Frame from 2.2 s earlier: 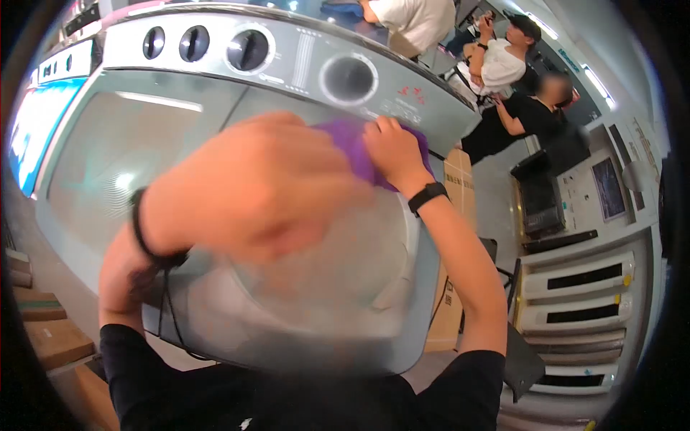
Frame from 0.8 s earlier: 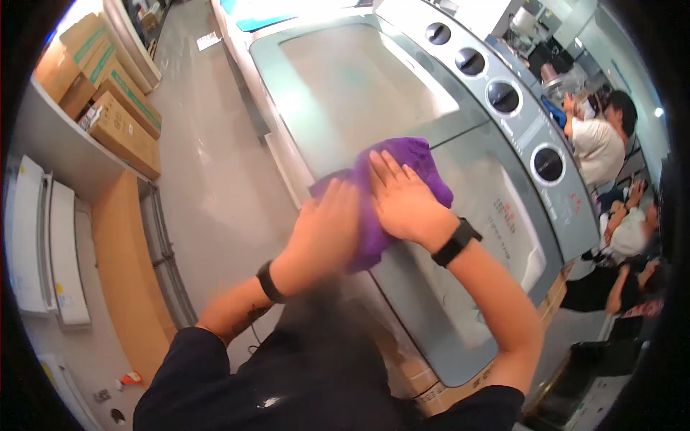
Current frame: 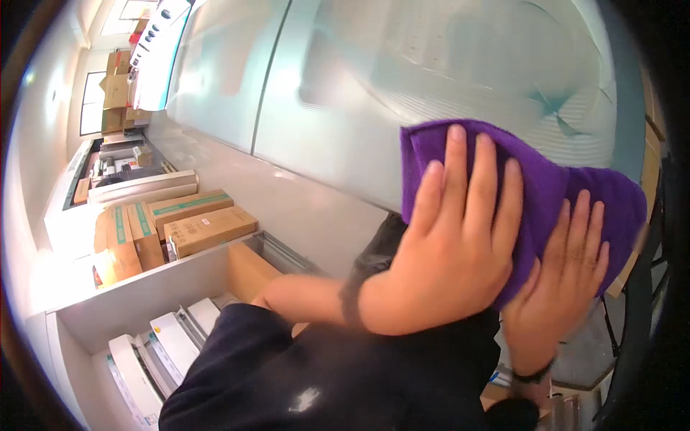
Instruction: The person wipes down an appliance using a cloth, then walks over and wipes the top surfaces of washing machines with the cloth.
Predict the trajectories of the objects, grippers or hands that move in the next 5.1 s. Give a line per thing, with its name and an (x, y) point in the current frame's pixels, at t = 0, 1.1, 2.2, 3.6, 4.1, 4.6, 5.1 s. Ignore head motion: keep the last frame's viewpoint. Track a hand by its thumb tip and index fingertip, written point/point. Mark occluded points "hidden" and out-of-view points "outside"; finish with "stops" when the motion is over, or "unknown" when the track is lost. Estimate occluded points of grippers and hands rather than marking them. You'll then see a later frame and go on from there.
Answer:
purple cloth: (530, 205) (411, 148) (217, 106) (567, 209) (548, 207) (318, 132) (193, 124)
left hand: (501, 235)/(502, 168) (347, 180)/(354, 122) (188, 122)/(196, 102) (528, 281)/(568, 224) (533, 277)/(568, 240) (301, 193)/(310, 156) (202, 150)/(193, 137)
right hand: (536, 255)/(563, 201) (386, 187)/(412, 144) (205, 150)/(203, 122) (586, 268)/(604, 233) (569, 269)/(604, 252) (330, 166)/(354, 149) (189, 143)/(184, 127)

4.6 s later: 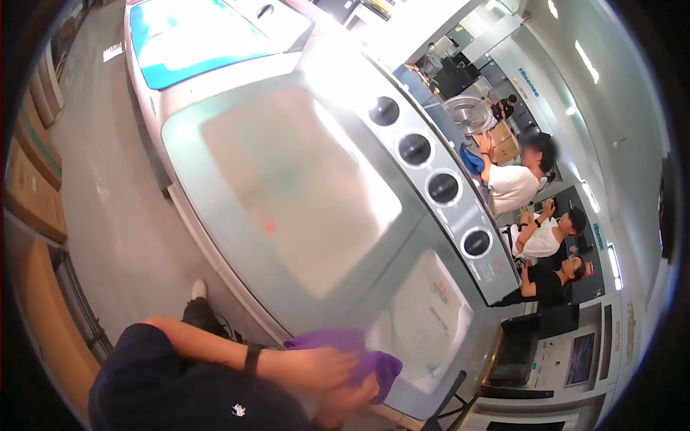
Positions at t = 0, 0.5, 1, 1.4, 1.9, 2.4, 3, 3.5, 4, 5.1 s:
purple cloth: (347, 353) (231, 248) (259, 262) (304, 314) (258, 247) (291, 300) (394, 400) (409, 405) (399, 399) (299, 334)
left hand: (328, 382)/(346, 367) (205, 271)/(211, 253) (232, 284)/(249, 266) (275, 343)/(301, 325) (231, 241)/(247, 202) (268, 318)/(278, 301) (381, 421)/(399, 405) (403, 430)/(418, 420) (378, 426)/(390, 417) (282, 355)/(288, 343)
right hand: (346, 372)/(367, 371) (217, 267)/(228, 249) (249, 290)/(268, 270) (304, 342)/(326, 329) (239, 273)/(254, 254) (275, 334)/(281, 331) (404, 418)/(402, 415) (422, 427)/(421, 425) (404, 422)/(403, 418) (301, 369)/(305, 355)

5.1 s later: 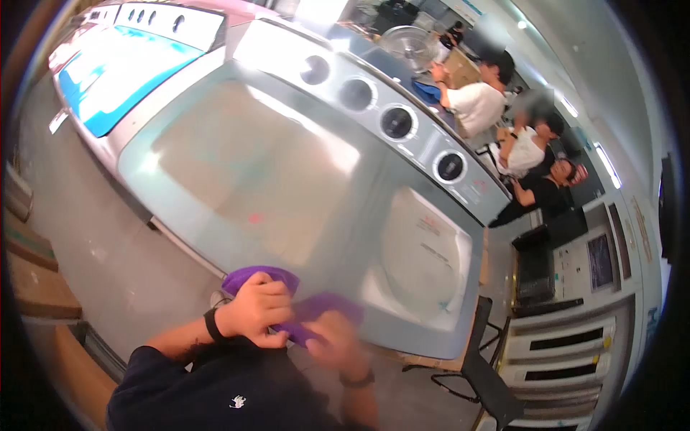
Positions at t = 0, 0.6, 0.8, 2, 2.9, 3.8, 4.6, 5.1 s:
purple cloth: (293, 306) (399, 341) (367, 323) (328, 215) (205, 119) (394, 248) (360, 308) (401, 328)
left hand: (285, 332)/(286, 318) (383, 373)/(383, 363) (353, 354)/(354, 343) (281, 278)/(289, 244) (188, 185)/(188, 161) (348, 315)/(359, 293) (297, 343)/(320, 330) (368, 364)/(390, 345)
right hand: (306, 340)/(305, 324) (410, 350)/(414, 338) (376, 325)/(390, 306) (337, 174)/(366, 165) (221, 92)/(244, 76) (425, 236)/(446, 234) (390, 324)/(417, 323) (424, 339)/(448, 335)

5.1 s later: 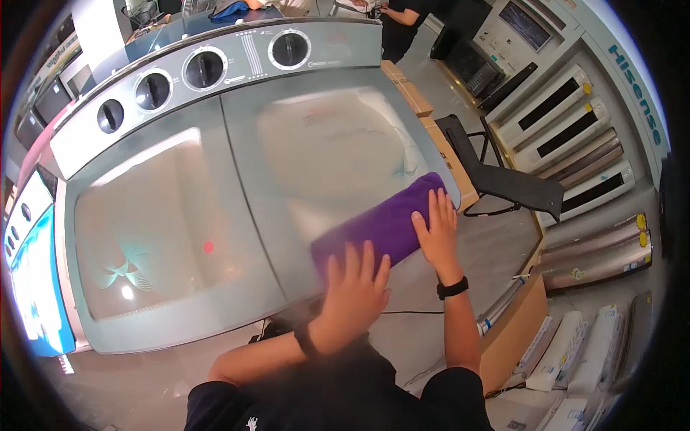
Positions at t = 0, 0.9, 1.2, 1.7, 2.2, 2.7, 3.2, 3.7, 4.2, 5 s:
purple cloth: (379, 228) (401, 142) (367, 130) (277, 154) (283, 230) (314, 273) (408, 224) (322, 278) (143, 344) (135, 331)
left hand: (378, 290)/(381, 258) (432, 220)/(419, 188) (417, 209)/(394, 183) (337, 235)/(310, 211) (304, 322)/(288, 300) (310, 314)/(294, 280) (395, 254)/(398, 231) (295, 325)/(292, 305) (132, 358)/(112, 341) (146, 361)/(123, 335)
right hand: (413, 216)/(433, 193) (382, 104)/(382, 84) (335, 98)/(333, 74) (241, 116)/(236, 91) (270, 185)/(269, 149) (334, 279)/(345, 238) (431, 208)/(442, 187) (343, 271)/(348, 240) (162, 352)/(149, 324) (153, 346)/(143, 317)

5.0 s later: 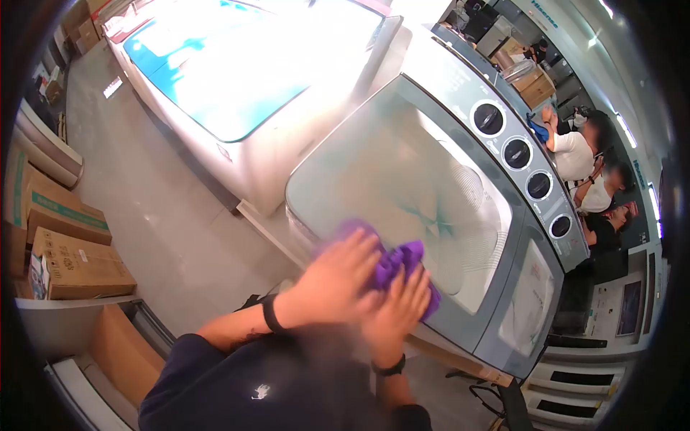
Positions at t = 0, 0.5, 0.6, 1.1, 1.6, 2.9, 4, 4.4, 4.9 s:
purple cloth: (386, 264) (406, 275) (428, 297) (411, 283) (408, 275) (418, 287) (420, 293) (389, 256) (422, 291)
left hand: (367, 293)/(377, 254) (415, 310)/(416, 268) (431, 337)/(438, 296) (415, 318)/(423, 287) (413, 301)/(416, 279) (417, 314)/(425, 282) (412, 315)/(431, 292) (368, 278)/(384, 251) (419, 315)/(436, 289)
right hand: (375, 285)/(403, 265) (413, 305)/(433, 284) (435, 323)/(455, 305) (413, 306)/(438, 288) (413, 296)/(430, 276) (434, 313)/(453, 297) (431, 319)/(453, 302) (384, 280)/(406, 254) (433, 315)/(453, 297)

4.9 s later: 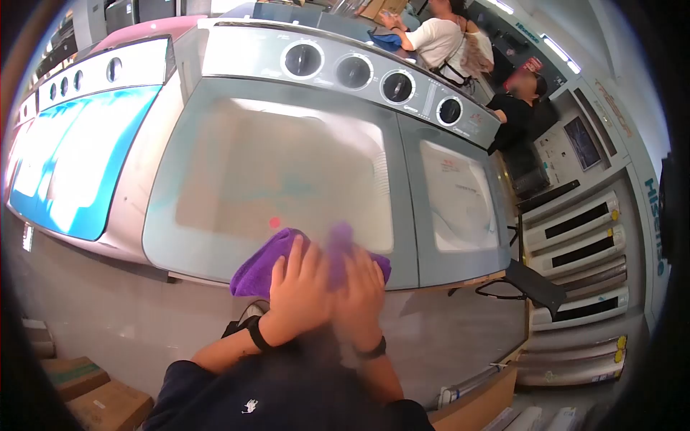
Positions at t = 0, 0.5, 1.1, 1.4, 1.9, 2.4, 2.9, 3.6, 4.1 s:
purple cloth: (310, 264) (264, 256) (332, 264) (330, 261) (359, 263) (426, 265) (423, 266) (461, 265) (447, 268)
left hand: (324, 289)/(323, 254) (257, 281)/(256, 251) (339, 287)/(337, 257) (325, 291)/(328, 264) (360, 279)/(356, 250) (431, 281)/(433, 256) (407, 282)/(406, 257) (465, 278)/(468, 254) (444, 284)/(445, 260)
right hand: (340, 279)/(346, 252) (284, 278)/(287, 247) (364, 273)/(372, 251) (352, 275)/(360, 250) (379, 277)/(380, 254) (443, 280)/(448, 261) (434, 278)/(441, 255) (471, 283)/(479, 266) (457, 281)/(460, 263)

